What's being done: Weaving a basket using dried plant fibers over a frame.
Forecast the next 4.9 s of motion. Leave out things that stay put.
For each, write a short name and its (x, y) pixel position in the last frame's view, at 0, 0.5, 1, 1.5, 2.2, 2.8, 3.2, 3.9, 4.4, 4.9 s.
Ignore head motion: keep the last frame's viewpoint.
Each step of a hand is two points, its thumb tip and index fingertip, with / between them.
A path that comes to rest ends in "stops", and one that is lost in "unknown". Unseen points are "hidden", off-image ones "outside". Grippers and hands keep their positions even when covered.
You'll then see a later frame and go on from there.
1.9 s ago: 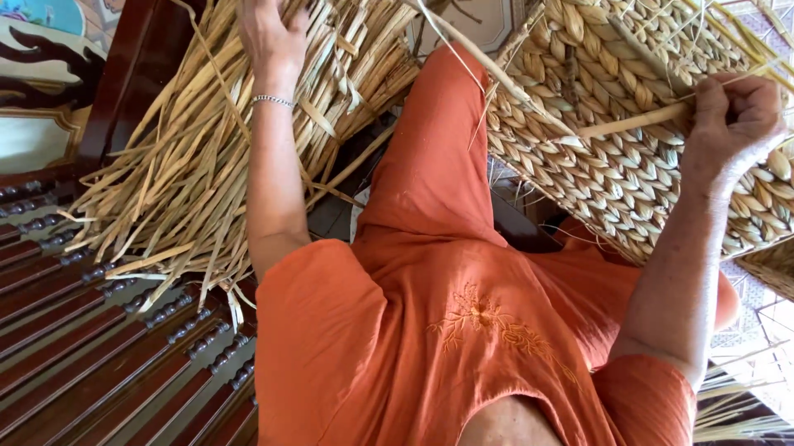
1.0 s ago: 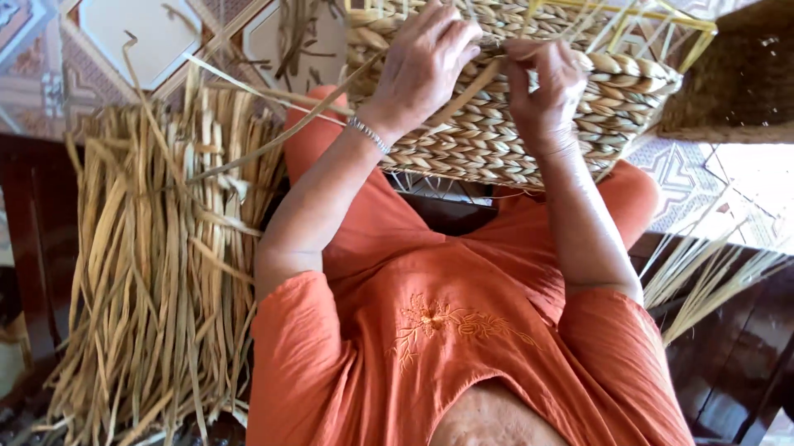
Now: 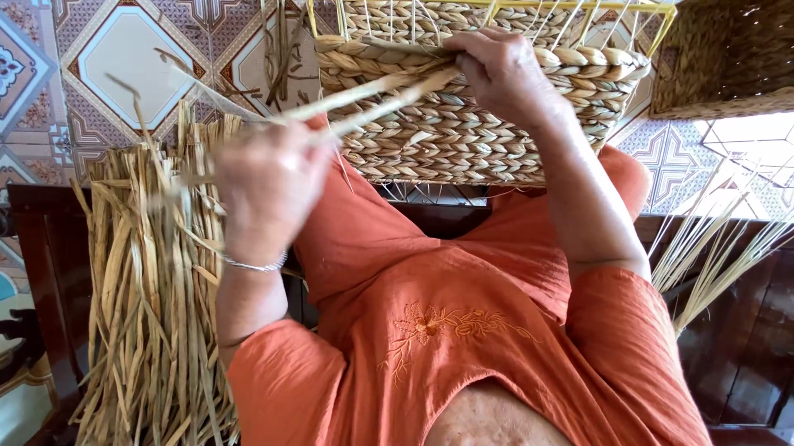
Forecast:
woven basket on yellow wire frame: (478, 89) (482, 90) (489, 87) (489, 88) (490, 88) (490, 90) (484, 92) (486, 95) (479, 95) (462, 96)
dried fiber strand: (335, 102) (401, 8) (289, 94) (284, 93) (317, 61) (312, 47) (373, 11) (296, 35) (386, 80) (372, 105)
left hand: (331, 134)/(302, 145) (415, 65)/(419, 53) (439, 89)/(436, 84) (372, 73)/(369, 57) (395, 84)/(401, 72) (435, 66)/(430, 47) (425, 24)/(416, 29) (384, 58)/(387, 35) (358, 69)/(347, 67) (146, 153)/(153, 164)
right hand: (461, 51)/(451, 43) (463, 53)/(462, 42) (456, 38)/(453, 34) (461, 33)/(456, 47) (455, 24)/(467, 15) (448, 43)/(444, 37) (448, 50)/(449, 47) (423, 61)/(424, 57) (448, 43)/(447, 48) (451, 42)/(455, 43)

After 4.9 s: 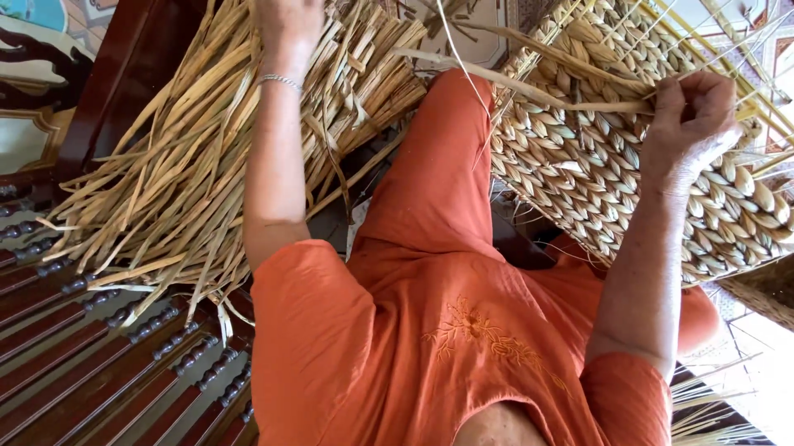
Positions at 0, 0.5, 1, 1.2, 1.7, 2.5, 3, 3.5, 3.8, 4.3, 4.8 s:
woven basket on yellow wire frame: (639, 142) (645, 145) (683, 167) (691, 168) (694, 175) (693, 172) (691, 169) (707, 175) (706, 171) (699, 169) (696, 169)
dried fiber strand: (546, 93) (544, 92) (567, 107) (633, 110) (644, 114) (554, 65) (518, 44) hidden hidden hidden hidden
dried fiber strand: hidden (293, 7) outside (491, 18) (475, 42) outside (679, 33) outside outside (520, 21) (538, 5)
left hand: outside/(301, 5) outside/(274, 6) outside (667, 85)/(683, 63) (658, 93)/(675, 84) (515, 47)/(491, 20) (636, 65)/(655, 59) (619, 89)/(626, 100) (622, 62)/(681, 18) (594, 66)/(611, 39) (600, 67)/(607, 52)
right hand: (674, 87)/(678, 91) (670, 91)/(667, 92) (685, 97)/(690, 101) (689, 107)/(686, 113) (688, 90)/(700, 95) (639, 104)/(658, 84) (672, 92)/(675, 87) (671, 79)/(679, 72) (657, 89)/(652, 87) (764, 95)/outside (731, 96)/(711, 111)

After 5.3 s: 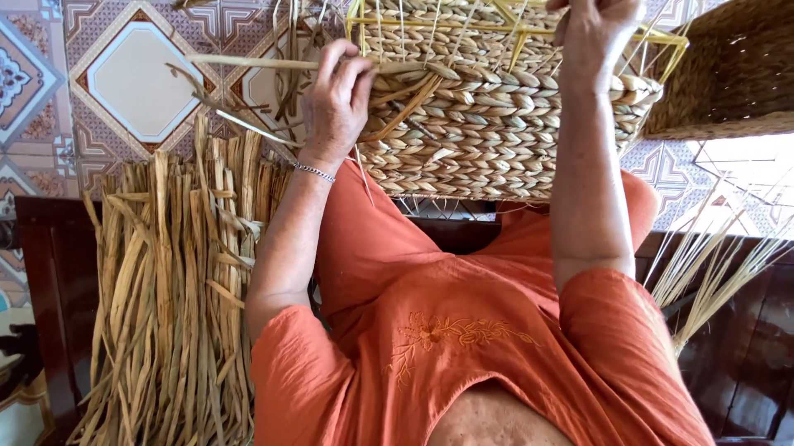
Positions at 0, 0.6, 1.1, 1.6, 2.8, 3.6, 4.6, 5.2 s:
dried fiber strand: (285, 63) (363, 79) (277, 63) (276, 65) hidden hidden hidden hidden
left hand: (376, 71)/(368, 67) (347, 84)/(338, 92) (367, 88)/(358, 92) (392, 43)/(394, 39) (392, 100)/(372, 84) (390, 47)/(391, 42) (367, 83)/(356, 74) (360, 97)/(356, 82)
right hand: outside (411, 46)/(410, 43) (417, 65)/(411, 55) (424, 64)/(422, 59) (428, 31)/(439, 11) (414, 62)/(414, 61) (402, 46)/(409, 56) (381, 66)/(375, 53)

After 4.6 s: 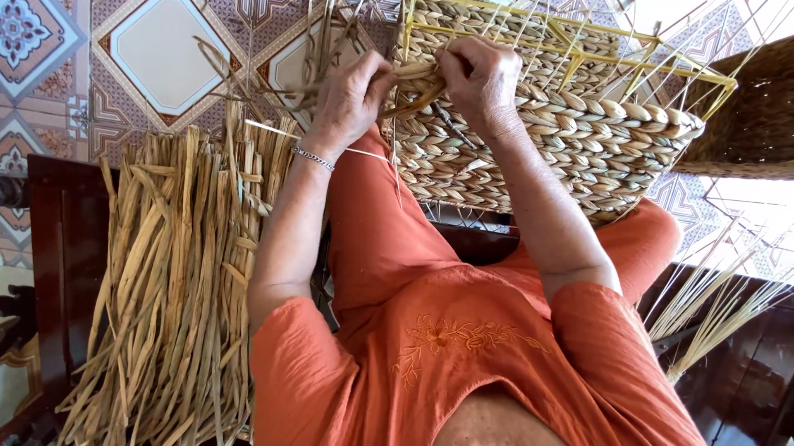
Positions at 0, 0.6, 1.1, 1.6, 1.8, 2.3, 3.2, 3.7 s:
left hand: (401, 79)/(391, 70) (391, 92)/(390, 78) (373, 85)/(361, 89) (421, 19)/(413, 8) (409, 18)/(400, 15) (373, 8)/(384, 22) (409, 44)/(422, 27) (387, 38)/(403, 31)
right hand: (442, 47)/(447, 57) (422, 64)/(418, 51) (418, 59)/(419, 55) (440, 36)/(442, 30) (446, 35)/(447, 31) (443, 36)/(436, 15) (381, 77)/(415, 55) (413, 36)/outside

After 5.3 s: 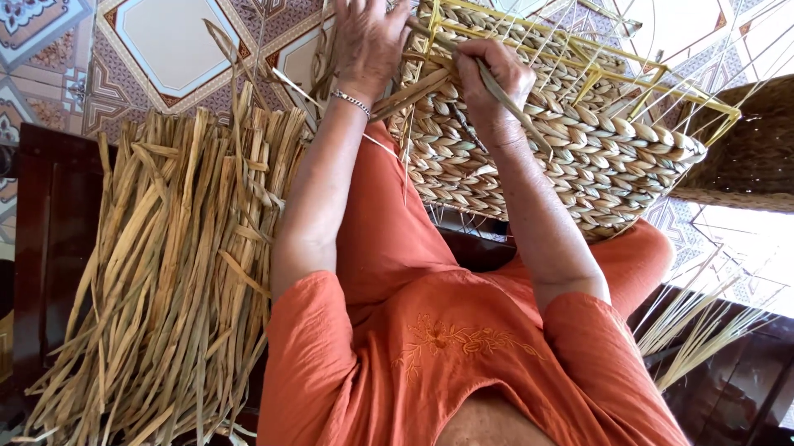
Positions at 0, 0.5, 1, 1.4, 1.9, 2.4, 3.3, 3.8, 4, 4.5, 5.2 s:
left hand: (399, 13)/outside outside outside/(351, 6) (344, 25)/(355, 41) outside/(369, 2) (439, 142)/(424, 106) (423, 39)/(421, 28) (412, 35)/(414, 33) (416, 36)/(417, 33) (427, 48)/(425, 29) (431, 44)/(434, 46)
right hand: (460, 50)/(461, 48) (453, 60)/(453, 54) (433, 73)/(418, 56) (430, 70)/(418, 56) (426, 82)/(415, 70) (469, 61)/(465, 66) (489, 49)/(498, 56) (464, 40)/(483, 51) (463, 43)/(473, 54) (424, 65)/(409, 60) (469, 42)/(455, 35)

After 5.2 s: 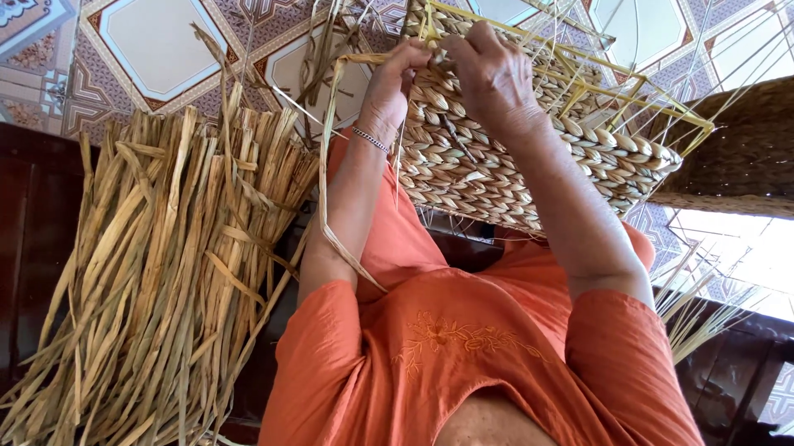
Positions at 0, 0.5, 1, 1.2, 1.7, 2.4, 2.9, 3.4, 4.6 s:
left hand: (424, 53)/(428, 55) (416, 52)/(424, 30) (410, 52)/(415, 41) (413, 48)/(418, 41) (439, 53)/(441, 43) (461, 65)/(456, 66) (463, 74)/(457, 54) (443, 74)/(444, 70) (481, 102)/(469, 79)
right hand: (462, 51)/(449, 44) (452, 45)/(451, 49) (413, 66)/(410, 43) (417, 66)/(410, 43) (489, 124)/(500, 124) (512, 89)/(508, 79) (526, 46)/(533, 41) (478, 76)/(504, 67) (506, 70)/(514, 73)

